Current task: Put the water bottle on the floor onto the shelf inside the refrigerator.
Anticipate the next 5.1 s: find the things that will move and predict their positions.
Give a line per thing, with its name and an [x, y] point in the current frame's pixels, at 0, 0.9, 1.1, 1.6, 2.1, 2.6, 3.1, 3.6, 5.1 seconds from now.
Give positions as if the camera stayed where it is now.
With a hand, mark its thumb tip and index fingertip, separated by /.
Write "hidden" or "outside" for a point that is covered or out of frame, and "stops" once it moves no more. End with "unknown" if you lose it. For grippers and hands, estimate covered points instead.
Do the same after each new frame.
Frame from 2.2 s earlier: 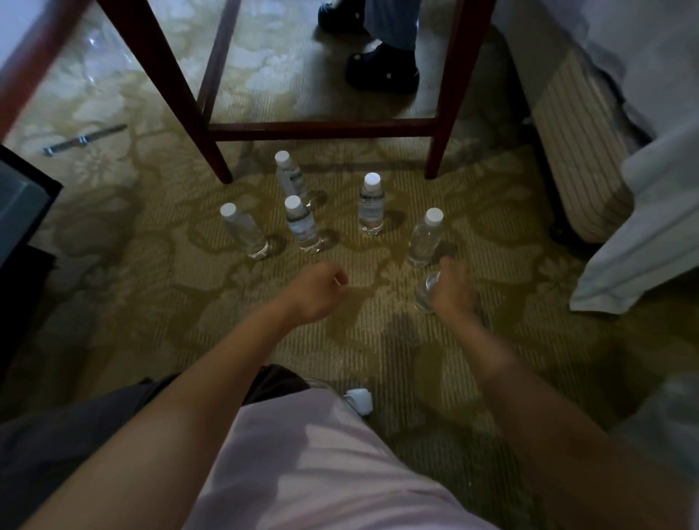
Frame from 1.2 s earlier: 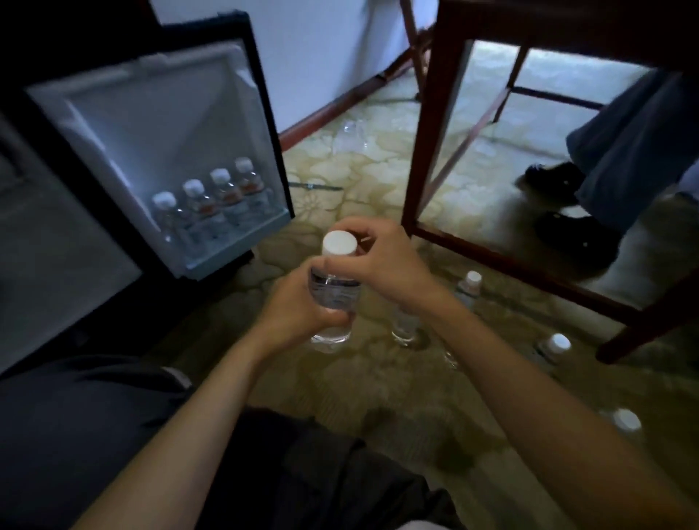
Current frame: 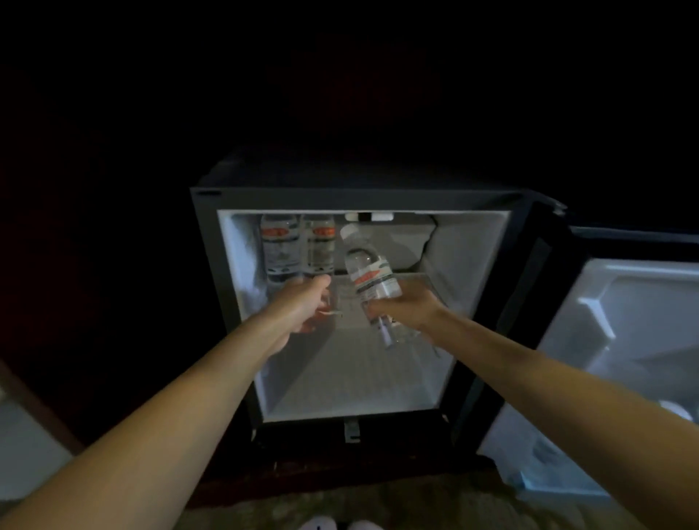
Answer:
clear water bottle with white cap: [372, 284] [352, 251] [349, 251] [348, 249] stops
left hand: [330, 276]/[336, 291] [318, 264]/[324, 265] [317, 262]/[323, 265] [314, 275]/[321, 272] [339, 290]/[350, 292] [646, 505]/outside unknown
right hand: [366, 313]/[366, 306] [337, 271]/[342, 247] [336, 270]/[338, 243] [337, 276]/[334, 250] [390, 298]/[384, 286] outside unknown

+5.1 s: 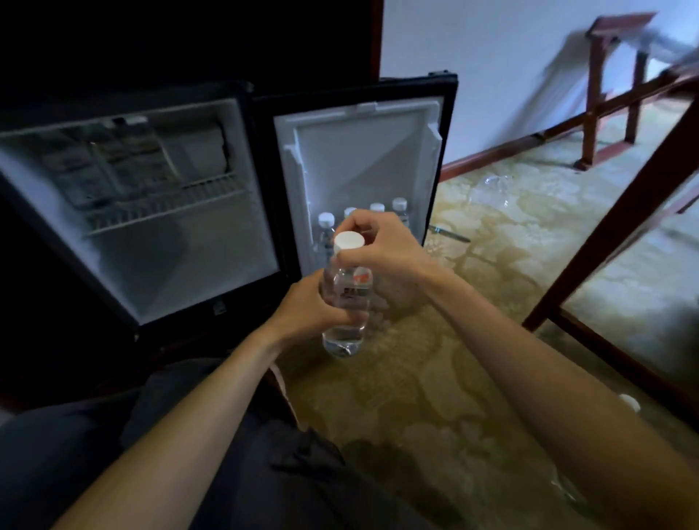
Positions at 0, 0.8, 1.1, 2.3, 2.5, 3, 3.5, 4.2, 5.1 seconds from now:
clear water bottle with white cap: [347, 295] [207, 191] [198, 170] [175, 156] [178, 156] [173, 152] stops
clear water bottle with white cap: [601, 471] [601, 471] [601, 471] [601, 471] [601, 471] [601, 471] [601, 471] [601, 471] [577, 490]
left hand: [367, 317]/[361, 285] [224, 169]/[214, 182] [170, 172]/[166, 170] [141, 172]/[141, 165] [143, 173]/[146, 168] [161, 177]/[165, 175] [306, 210]/[316, 216] [553, 453]/[562, 470] [489, 452]/[493, 464]
right hand: [331, 262]/[334, 245] [214, 230]/[226, 210] [200, 201]/[207, 187] [178, 175]/[180, 155] [183, 177]/[183, 156] [199, 171]/[201, 170] [352, 231]/[343, 230] [596, 472]/[599, 471] [565, 472]/[572, 456]

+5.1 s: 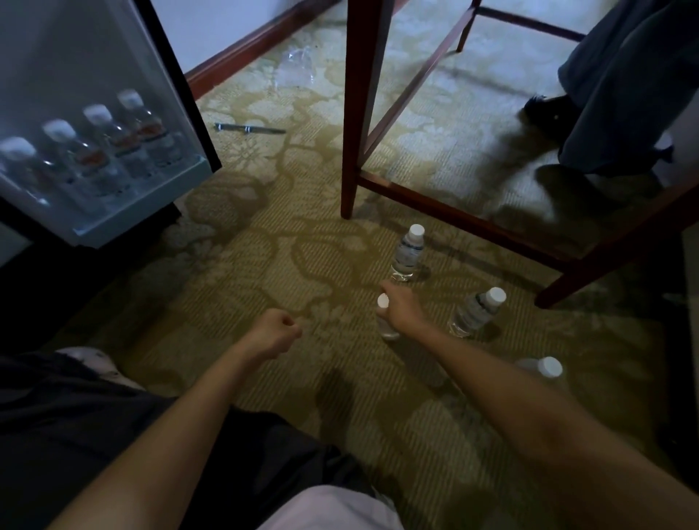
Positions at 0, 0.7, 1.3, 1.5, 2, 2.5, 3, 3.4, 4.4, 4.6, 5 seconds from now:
clear water bottle with white cap: [387, 317] [143, 249] outside outside outside outside outside outside stops
left hand: [299, 326]/[297, 335] [175, 270]/[159, 216] outside outside outside outside outside outside [137, 244]/[148, 247] [272, 308]/[277, 317] [421, 351]/[426, 365]
right hand: [375, 308]/[379, 294] [91, 220]/[89, 200] outside outside outside outside outside outside [218, 276]/[214, 269] [326, 321]/[323, 318] [452, 364]/[450, 365]

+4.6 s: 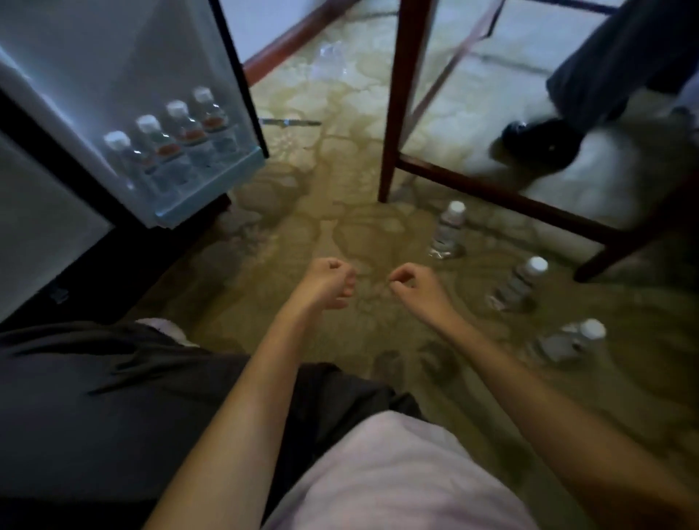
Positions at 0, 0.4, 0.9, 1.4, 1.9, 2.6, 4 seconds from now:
clear water bottle with white cap: [564, 343] [564, 343] [570, 350] [514, 328] [332, 231] outside outside
left hand: [351, 267]/[359, 272] [481, 309]/[488, 319] [518, 322]/[518, 330] [469, 314]/[473, 311] [333, 250]/[329, 217] outside outside
right hand: [392, 284]/[387, 283] [505, 327]/[502, 330] [581, 335]/[593, 327] [505, 303]/[521, 297] [310, 205]/[317, 183] outside outside

